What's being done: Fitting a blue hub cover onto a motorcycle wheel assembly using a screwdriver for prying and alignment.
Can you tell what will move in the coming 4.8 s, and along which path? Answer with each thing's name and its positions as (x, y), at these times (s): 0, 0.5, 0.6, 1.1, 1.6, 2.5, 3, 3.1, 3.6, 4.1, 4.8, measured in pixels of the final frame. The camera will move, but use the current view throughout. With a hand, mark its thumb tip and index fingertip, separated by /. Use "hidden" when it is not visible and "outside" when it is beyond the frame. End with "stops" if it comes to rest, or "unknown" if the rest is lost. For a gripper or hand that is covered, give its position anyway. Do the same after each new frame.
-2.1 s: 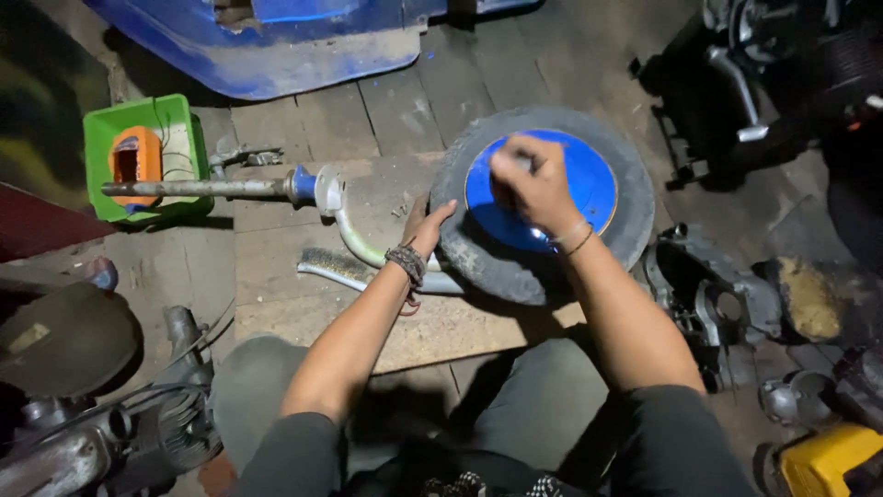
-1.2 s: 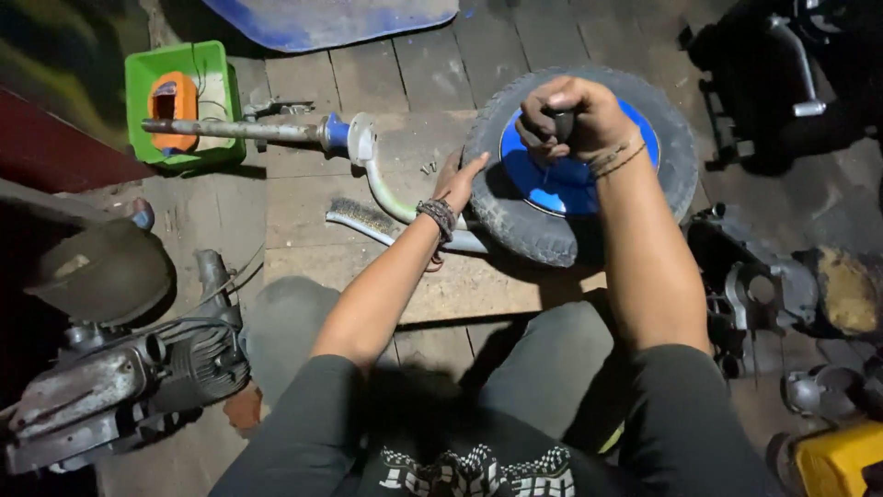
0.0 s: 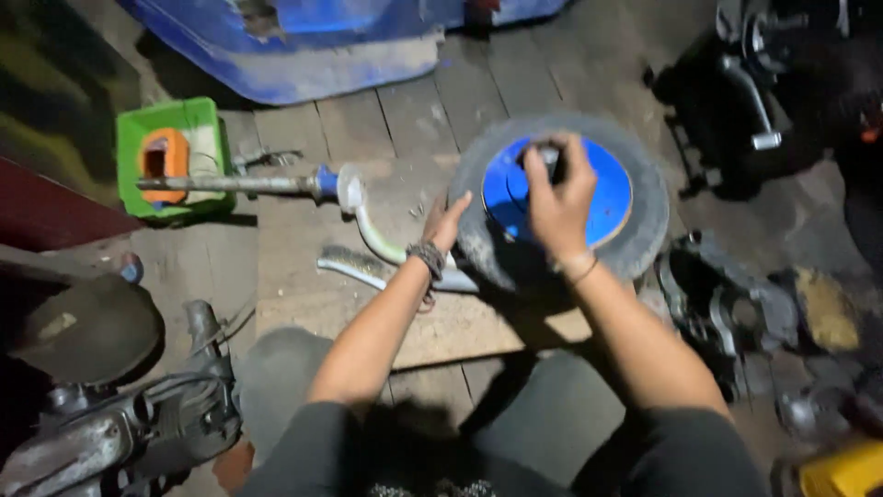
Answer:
black-handled screwdriver: (548, 162) (540, 176) (549, 170) (520, 169) (547, 167) (543, 180) (549, 196) (550, 190) (552, 175) (547, 191) (541, 181)
left hand: (482, 180)/(448, 183) (487, 193)/(456, 193) (487, 189)/(456, 193) (482, 189)/(452, 194) (480, 188)/(452, 190) (478, 203)/(473, 196) (479, 199)/(468, 195) (479, 200)/(459, 199) (479, 198)/(464, 194) (478, 205)/(466, 199) (487, 199)/(454, 199)
right hand: (530, 149)/(532, 153) (533, 143)/(542, 166) (543, 134)/(535, 153) (483, 166)/(508, 176) (524, 159)/(541, 151) (522, 165)/(524, 166) (536, 174)/(554, 181) (526, 166)/(551, 177) (527, 167)/(533, 174) (545, 162)/(538, 160) (521, 209)/(532, 195)

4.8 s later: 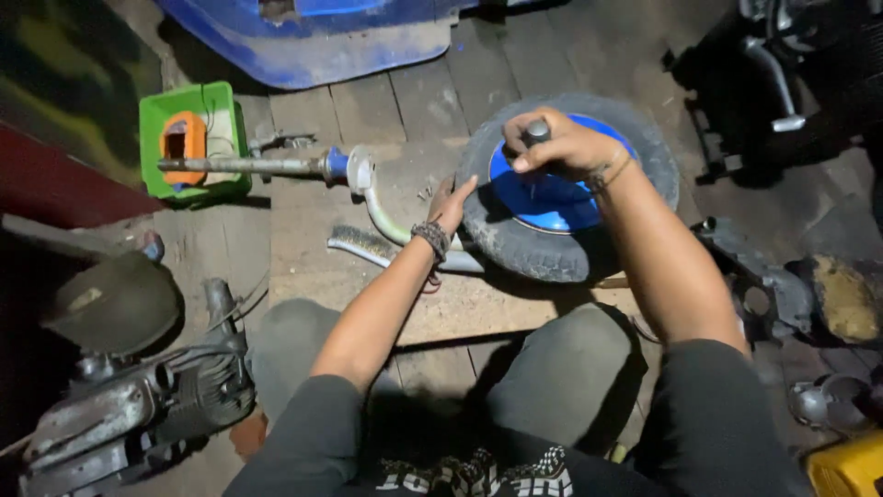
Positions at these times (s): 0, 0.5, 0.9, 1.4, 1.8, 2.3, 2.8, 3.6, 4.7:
black-handled screwdriver: (535, 142) (542, 146) (521, 151) (546, 138) (528, 152) (552, 144) (517, 156) (531, 160) (521, 119)
left hand: (485, 168)/(454, 171) (485, 163)/(455, 168) (487, 164)/(458, 170) (485, 160)/(455, 167) (482, 165)/(455, 168) (482, 166)/(453, 171) (483, 167)/(455, 173) (552, 135)/(556, 128) (549, 91)/(538, 120)
right hand: (515, 172)/(527, 157) (552, 113)/(536, 124) (482, 156)/(504, 162) (517, 134)/(527, 143) (499, 183)/(520, 176) (523, 135)/(538, 146) (497, 195)/(517, 187) (562, 177)/(561, 160) (537, 198)/(575, 145)

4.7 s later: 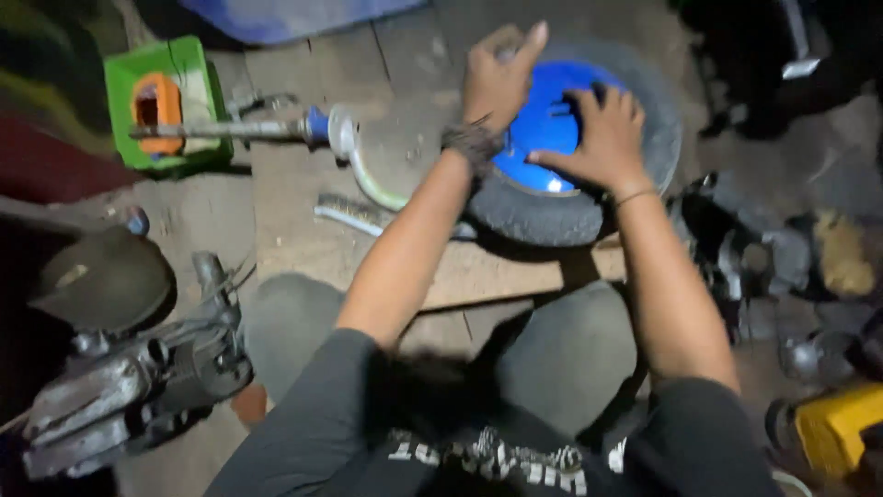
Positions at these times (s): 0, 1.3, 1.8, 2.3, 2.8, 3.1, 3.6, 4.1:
black-handled screwdriver: (508, 69) (514, 93) (526, 80) (517, 96) (528, 81) (501, 52) (522, 84) (511, 73)
left hand: (539, 34)/(528, 68) (541, 53)/(547, 70) (533, 1)/(526, 78) (538, 65)/(545, 84) (536, 38)/(541, 69) (513, 26)/(524, 55) (550, 51)/(540, 74) (516, 42)/(526, 43)

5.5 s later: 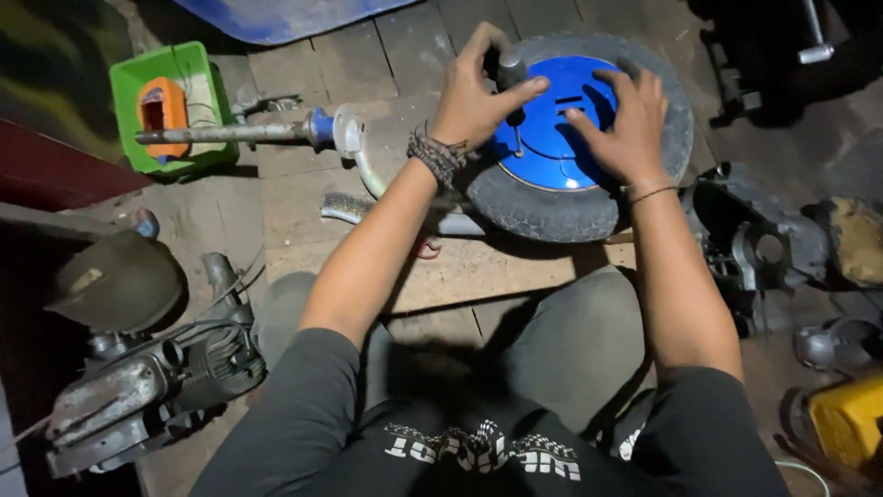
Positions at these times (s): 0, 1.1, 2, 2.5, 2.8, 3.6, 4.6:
black-handled screwdriver: (512, 91) (381, 91) (314, 107) (352, 87) (465, 99) (696, 77) (644, 83)
round blue hub cover: (566, 123) (566, 123) (566, 123) (566, 123) (566, 123) (545, 103) (554, 114)
left hand: (545, 83)/(511, 60) (357, 44)/(361, 65) (285, 61)/(291, 93) (319, 38)/(325, 52) (489, 79)/(459, 72) (538, 174)/(535, 137) (515, 160)/(512, 124)
right hand: (566, 114)/(599, 72) (510, 153)/(516, 115) (409, 150)/(407, 140) (480, 127)/(473, 101) (483, 141)/(488, 107) (685, 61)/(711, 47) (633, 104)/(642, 80)

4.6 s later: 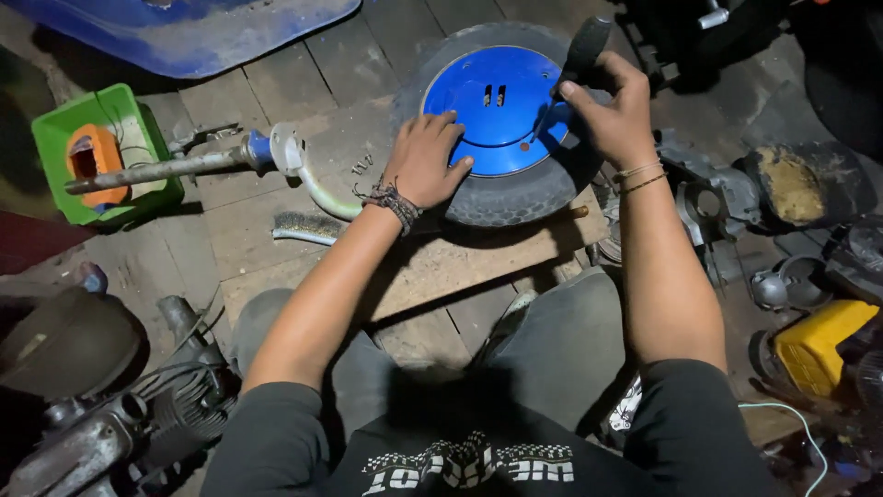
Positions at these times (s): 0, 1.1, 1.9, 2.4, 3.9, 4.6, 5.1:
black-handled screwdriver: (573, 69) (526, 93) (528, 88) (581, 54) (552, 76) (504, 82) (477, 72)
left hand: (467, 159)/(459, 126) (465, 151)/(460, 119) (454, 145)/(443, 120) (456, 151)/(446, 129) (473, 171)/(461, 162) (446, 157)/(436, 145) (446, 158)/(437, 143)
right hand: (566, 90)/(570, 67) (520, 123)/(542, 100) (529, 114)/(544, 101) (578, 79)/(590, 54) (552, 98)/(549, 67) (506, 107)/(501, 79) (473, 99)/(491, 88)

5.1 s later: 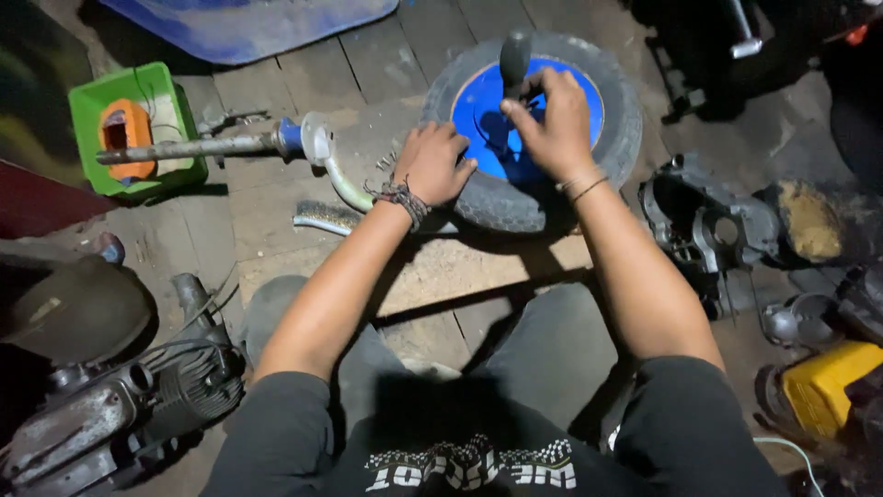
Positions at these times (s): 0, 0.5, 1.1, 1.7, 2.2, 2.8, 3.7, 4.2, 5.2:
black-handled screwdriver: (513, 80) (506, 94) (521, 90) (515, 69) (506, 81) (509, 101) (710, 110) (643, 114) (598, 116)
round blue hub cover: (527, 119) (525, 116) (525, 116) (525, 116) (528, 106) (537, 137) (539, 129) stops
left hand: (472, 161)/(464, 146) (479, 169)/(467, 156) (465, 157)/(446, 122) (470, 157)/(424, 179) (468, 150)/(417, 175) (470, 161)/(456, 189) (384, 131)/(359, 106) (398, 181)/(381, 149) (405, 189)/(391, 157)
right hand: (507, 106)/(525, 96) (505, 127)/(514, 39) (502, 102)/(515, 56) (504, 55)/(493, 69) (472, 61)/(488, 91) (484, 106)/(493, 108) (774, 85)/(813, 63) (670, 82)/(726, 51) (609, 93)/(634, 51)

